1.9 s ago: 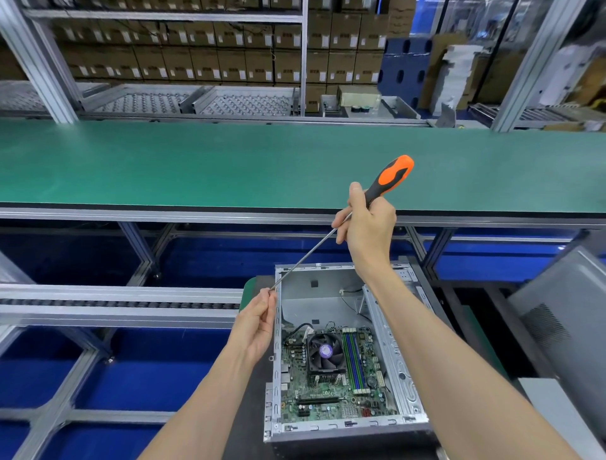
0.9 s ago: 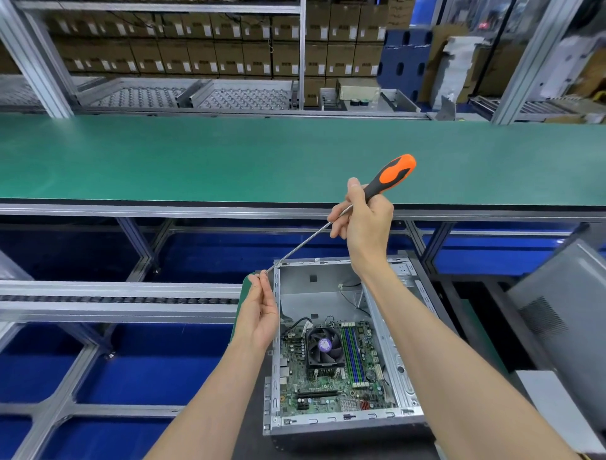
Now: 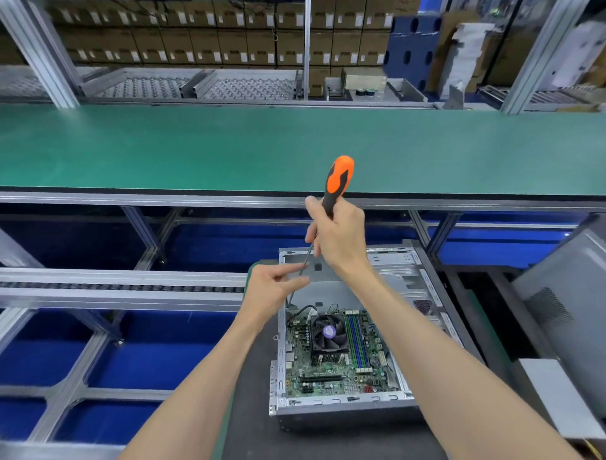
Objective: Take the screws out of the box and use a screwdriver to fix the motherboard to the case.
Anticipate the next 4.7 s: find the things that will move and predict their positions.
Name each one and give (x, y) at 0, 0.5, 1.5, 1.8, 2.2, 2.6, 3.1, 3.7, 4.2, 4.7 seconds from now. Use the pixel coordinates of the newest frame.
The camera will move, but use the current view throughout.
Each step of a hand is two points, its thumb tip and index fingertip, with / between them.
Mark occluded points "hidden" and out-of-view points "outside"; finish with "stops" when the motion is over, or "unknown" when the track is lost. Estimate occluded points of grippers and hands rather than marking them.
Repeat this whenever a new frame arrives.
orange and black screwdriver: (324, 214) (311, 259) (295, 306) (294, 307) (288, 312) (282, 304) (283, 306) (283, 308) (288, 324) hidden
left hand: (310, 273)/(308, 261) (319, 308)/(318, 304) (305, 344)/(301, 344) (305, 344)/(300, 345) (301, 347)/(298, 350) (298, 351)/(297, 351) (296, 354)/(296, 356) (296, 356)/(298, 358) (299, 361)/(300, 359) (301, 358)/(301, 353)
right hand: (312, 197)/(317, 226) (290, 225)/(313, 231) (280, 264)/(293, 270) (279, 265)/(292, 271) (274, 278)/(284, 278) (278, 304)/(276, 294) (268, 298)/(278, 291) (283, 315)/(279, 298) (286, 325)/(274, 312) (286, 323)/(285, 305)

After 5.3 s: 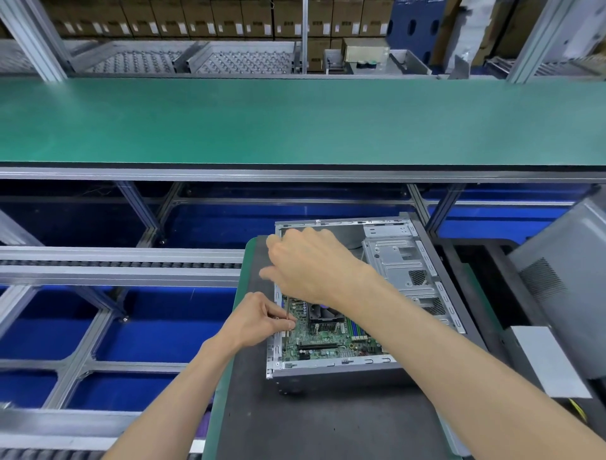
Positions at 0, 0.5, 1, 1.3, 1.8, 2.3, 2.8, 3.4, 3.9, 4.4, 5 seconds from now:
orange and black screwdriver: hidden (276, 272) (277, 276) (278, 279) (283, 284) (278, 279) hidden hidden hidden hidden hidden
right hand: (263, 263)/(274, 248) (276, 275)/(274, 261) (270, 258)/(280, 254) (281, 280)/(273, 263) (285, 283)/(274, 267) (275, 279)/(275, 268) (274, 267)/(281, 260) (271, 283)/(267, 264) (267, 266)/(275, 256) (259, 271)/(274, 258) (273, 274)/(275, 257)

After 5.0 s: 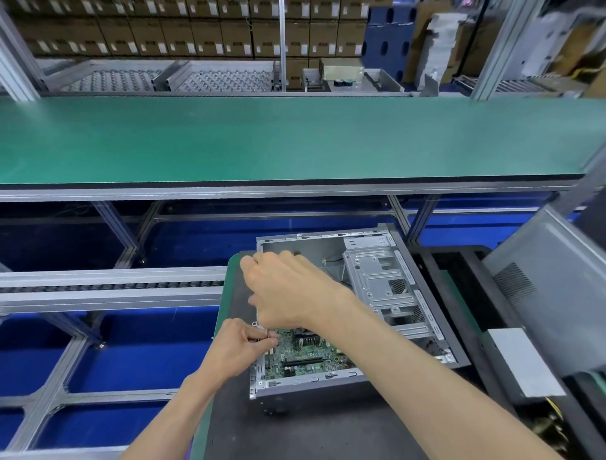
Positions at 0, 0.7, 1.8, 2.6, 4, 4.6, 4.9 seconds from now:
orange and black screwdriver: hidden hidden hidden (266, 324) hidden (271, 320) (267, 299)
right hand: (252, 291)/(253, 274) (244, 294)/(252, 272) (243, 281)/(256, 270) (240, 282)/(253, 265) (251, 293)/(249, 271) (255, 276)/(263, 267) (267, 293)/(258, 273)

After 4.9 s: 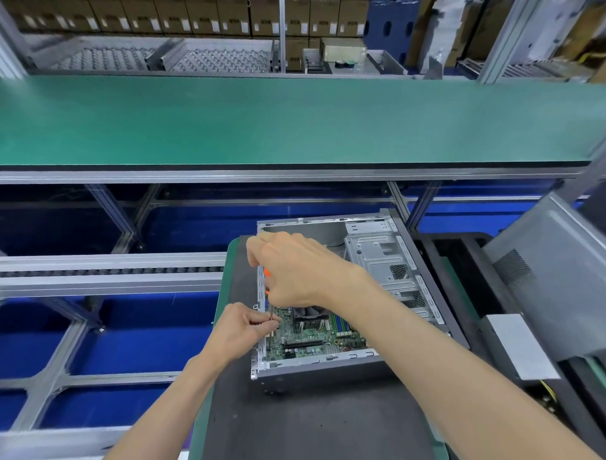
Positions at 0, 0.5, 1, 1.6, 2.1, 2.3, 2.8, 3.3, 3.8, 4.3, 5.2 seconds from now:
orange and black screwdriver: (268, 285) (271, 309) (267, 287) (281, 280) (332, 213) (327, 205) (317, 209) (325, 203) (327, 202) (321, 208) (319, 200)
small screw: hidden hidden hidden hidden (217, 301) (222, 303) (221, 302) (232, 284) (235, 277) (223, 278) (231, 266)
left hand: (275, 322)/(277, 331) (275, 322)/(278, 333) (276, 322)/(275, 332) (281, 321)/(281, 319) (206, 269)/(231, 267) (202, 271)/(235, 263) (208, 270)/(237, 262) (223, 275)/(240, 277) (232, 277)/(241, 277) (218, 276)/(229, 277) (217, 267)/(234, 267)
right hand: (269, 279)/(260, 259) (267, 276)/(258, 260) (269, 275)/(260, 258) (275, 258)/(274, 243) (337, 178)/(350, 164) (337, 166)/(356, 154) (330, 171)/(346, 162) (341, 165)/(357, 157) (344, 164)/(361, 157) (337, 176)/(353, 170) (338, 175)/(349, 157)

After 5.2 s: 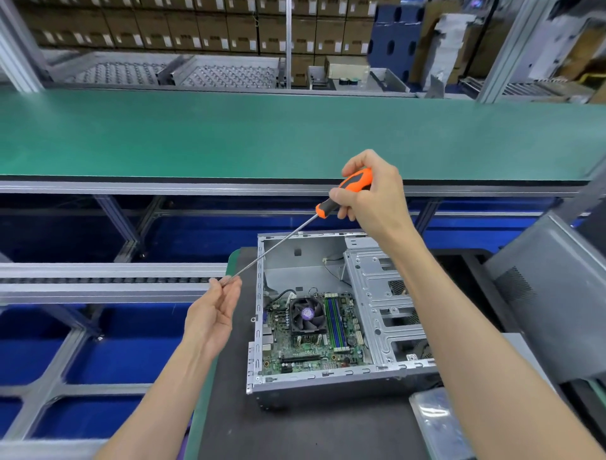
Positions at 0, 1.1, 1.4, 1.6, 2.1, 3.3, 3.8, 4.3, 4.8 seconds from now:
orange and black screwdriver: (316, 216) (289, 280) (292, 279) (295, 273) (300, 257) (302, 236) (267, 231) (258, 234) (248, 225)
open computer case with motherboard: (347, 314) (347, 314) (345, 310) (336, 309) (323, 312) (323, 326) (327, 315) stops
left hand: (216, 280)/(233, 279) (276, 308)/(274, 279) (257, 322)/(266, 286) (251, 310)/(266, 279) (243, 282)/(261, 258) (255, 255)/(277, 247) (266, 255)/(269, 248) (258, 258)/(261, 252) (252, 261)/(254, 256)
right hand: (336, 193)/(346, 176) (290, 261)/(286, 245) (291, 253)/(288, 236) (292, 249)/(293, 231) (298, 238)/(303, 220) (302, 223)/(310, 209) (265, 213)/(270, 198) (255, 217)/(257, 203) (241, 219)/(242, 207)

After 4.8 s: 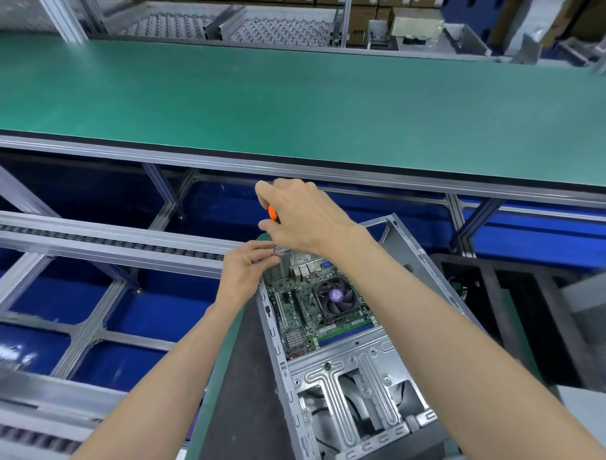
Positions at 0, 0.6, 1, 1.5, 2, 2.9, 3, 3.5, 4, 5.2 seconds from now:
orange and black screwdriver: (275, 220) (272, 248) (273, 253) (271, 250) (271, 251) (274, 247) (275, 239) (272, 235) (278, 237) (384, 203)
left hand: (276, 258)/(279, 252) (273, 260)/(274, 255) (273, 260)/(275, 254) (272, 261)/(274, 260) (270, 261)/(272, 259) (273, 260)/(272, 255) (274, 259)/(272, 256) (273, 255)/(271, 256) (275, 256)/(274, 253) (322, 273)/(328, 271)
right hand: (265, 216)/(267, 201) (252, 202)/(265, 194) (257, 213)/(263, 201) (259, 209)/(263, 196) (264, 212)/(270, 203) (271, 209)/(274, 199) (264, 202)/(274, 193) (263, 205)/(272, 199) (286, 207)/(284, 200) (402, 166)/(401, 162)

